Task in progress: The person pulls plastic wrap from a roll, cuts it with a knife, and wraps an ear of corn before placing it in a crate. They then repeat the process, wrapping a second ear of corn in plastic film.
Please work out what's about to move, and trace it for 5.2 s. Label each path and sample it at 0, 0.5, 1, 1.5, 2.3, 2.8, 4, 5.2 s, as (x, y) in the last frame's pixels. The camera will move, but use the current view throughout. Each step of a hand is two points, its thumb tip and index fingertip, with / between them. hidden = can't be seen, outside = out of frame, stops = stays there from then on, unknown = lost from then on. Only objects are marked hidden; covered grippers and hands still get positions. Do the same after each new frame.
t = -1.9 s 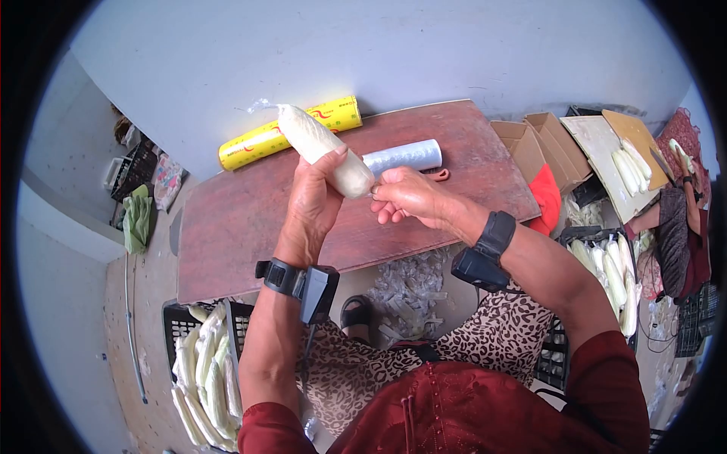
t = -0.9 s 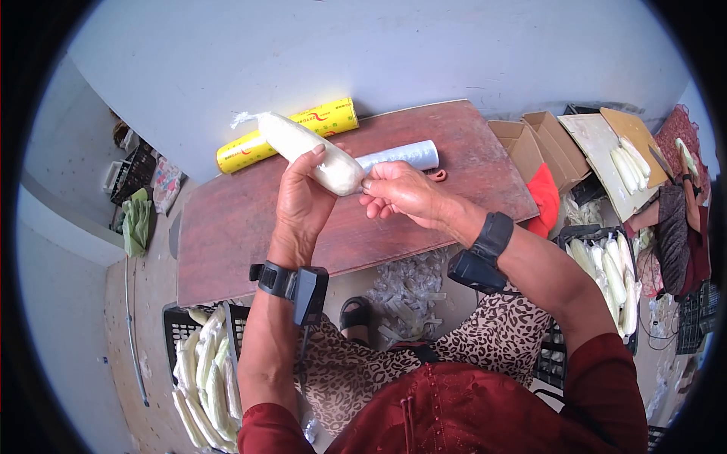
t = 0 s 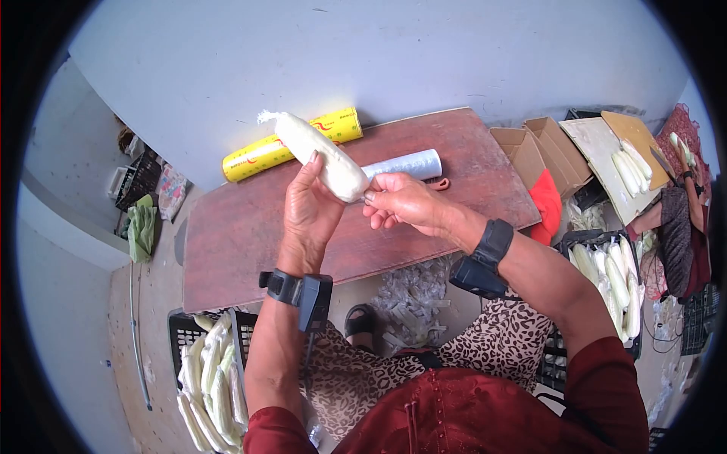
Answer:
plastic-wrapped ear of corn: (321, 157) (318, 163) (300, 155) (316, 160) (317, 158) (318, 161) (311, 164) (305, 159)
left hand: (313, 154)/(328, 146) (313, 151)/(329, 150) (293, 142)/(311, 139) (307, 146)/(333, 145) (317, 149)/(342, 150) (318, 153)/(346, 152) (307, 153)/(332, 150) (316, 154)/(317, 145)
right hand: (367, 195)/(361, 203) (363, 195)/(361, 205) (359, 187)/(360, 199) (369, 178)/(369, 190) (374, 180)/(378, 188) (375, 184)/(378, 193) (374, 180)/(373, 188) (372, 185)/(377, 182)

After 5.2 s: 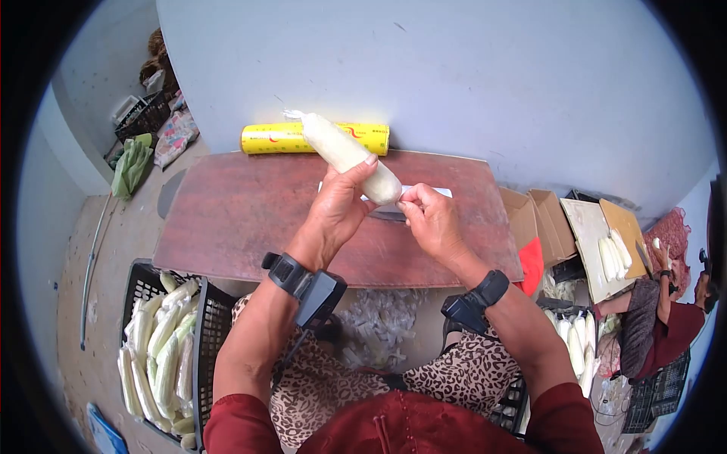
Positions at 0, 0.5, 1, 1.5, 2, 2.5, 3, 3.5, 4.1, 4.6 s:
plastic-wrapped ear of corn: (351, 158) (360, 155) (356, 164) (369, 158) (357, 165) (364, 169) (360, 206) (372, 237) (368, 238) (385, 242)
left hand: (370, 158)/(367, 149) (364, 157)/(371, 151) (372, 157)/(372, 155) (378, 161)/(380, 151) (360, 147)/(370, 155) (360, 146)/(379, 161) (377, 201)/(377, 196) (399, 255)/(387, 229) (390, 252)/(383, 237) (410, 266)/(402, 232)
right hand: (402, 204)/(407, 203) (397, 205)/(397, 207) (390, 213)/(391, 215) (391, 214)/(394, 214) (388, 219)/(391, 209) (394, 213)/(394, 202) (404, 232)/(404, 220) (410, 243)/(408, 230) (413, 240)/(409, 233) (425, 239)/(422, 230)

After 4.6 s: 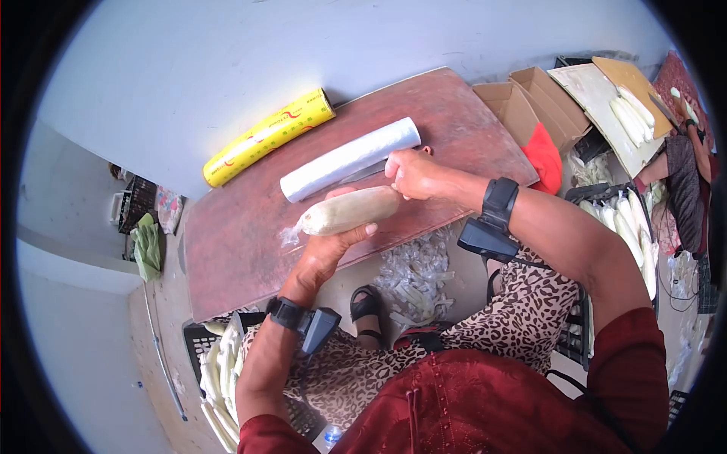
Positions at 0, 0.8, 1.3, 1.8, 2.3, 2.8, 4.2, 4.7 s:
plastic-wrapped ear of corn: (351, 211) (364, 251) (350, 257) (362, 265) (371, 281) (380, 294) (384, 298) (384, 299)
left hand: (377, 230)/(359, 194) (367, 251)/(350, 213) (355, 264)/(331, 224) (348, 267)/(347, 234) (350, 240)/(368, 232) (365, 247)/(385, 253) (373, 252)/(386, 260) (373, 252)/(385, 260)
right hand: (398, 185)/(392, 176) (381, 191)/(375, 185) (366, 199)/(360, 193) (371, 204)/(368, 200) (367, 218)/(360, 214) (373, 225)/(365, 218) (412, 168)/(406, 160) (405, 176)/(400, 171)

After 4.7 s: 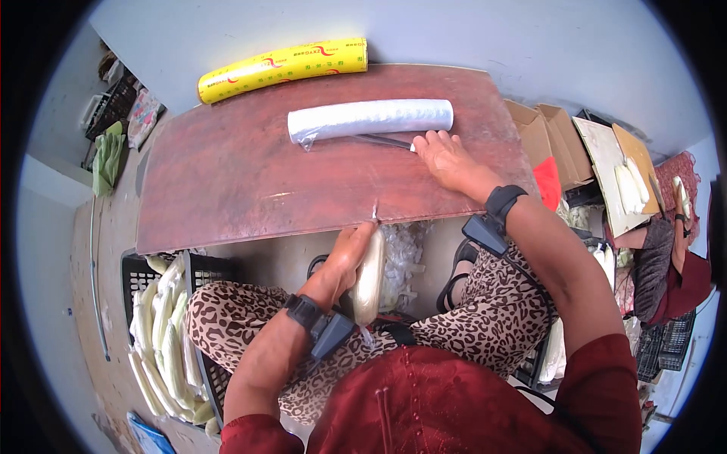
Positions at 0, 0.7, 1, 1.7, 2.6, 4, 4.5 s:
knife with orange-red handle: (403, 144) (382, 209) (382, 216) (379, 217) (391, 223) (380, 222) (378, 223)
right hand: (427, 155)/(423, 148) (408, 218)/(411, 209) (408, 226)/(414, 219) (409, 232)/(405, 223) (424, 237)/(420, 228) (409, 235)/(405, 225) (408, 233)/(404, 224)

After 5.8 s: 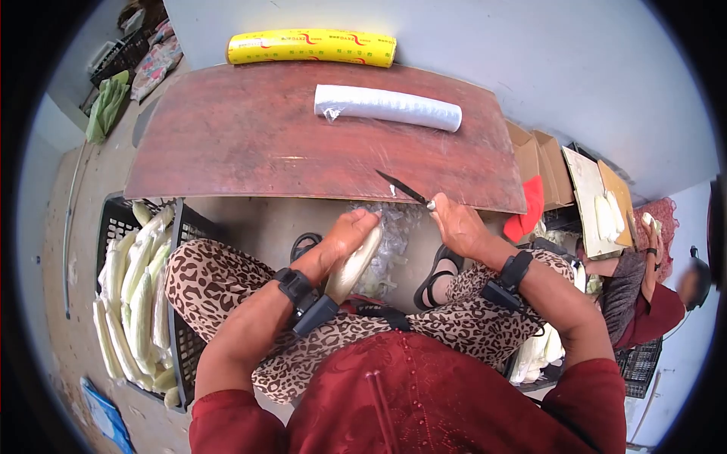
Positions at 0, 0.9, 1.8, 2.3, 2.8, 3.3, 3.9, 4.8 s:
plastic-wrapped ear of corn: (356, 261) (345, 180) (390, 203) (393, 216) (389, 224) (390, 233) (383, 240) (383, 233)
knife with orange-red handle: (423, 200) (396, 188) (440, 133) (434, 138) (430, 137) (409, 146) (399, 153) (392, 159)
left hand: (378, 213)/(376, 227) (280, 135)/(311, 141) (383, 184)/(393, 187) (400, 227)/(392, 206) (406, 229)/(396, 206) (404, 215)/(404, 206) (411, 217)/(409, 208) (404, 224)/(399, 208)
right hand: (436, 216)/(441, 209) (397, 207)/(393, 211) (433, 159)/(428, 160) (426, 168)/(428, 166) (424, 171)/(426, 168) (412, 181)/(415, 177) (404, 188)/(407, 182) (403, 188)/(408, 183)

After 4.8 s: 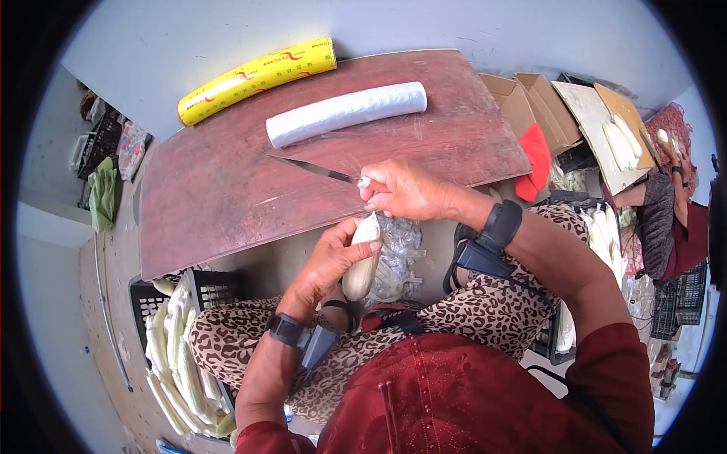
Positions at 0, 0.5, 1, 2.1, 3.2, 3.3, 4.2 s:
plastic-wrapped ear of corn: (362, 258) (359, 264) (361, 269) (348, 266) stops
knife with orange-red handle: (348, 178) (347, 178) (346, 187) (338, 180) (361, 210) stops
left hand: (381, 242)/(375, 223) (383, 239)/(367, 226) (362, 226)/(376, 225) (350, 212)/(360, 231) (348, 211)/(358, 228) (348, 211)/(358, 228) (349, 216)/(359, 234)
right hand: (369, 205)/(372, 197) (369, 200)/(370, 193) (363, 206)/(368, 197) (348, 188)/(353, 181) (376, 221)/(390, 216) (376, 221)/(388, 215) (382, 226)/(386, 218)

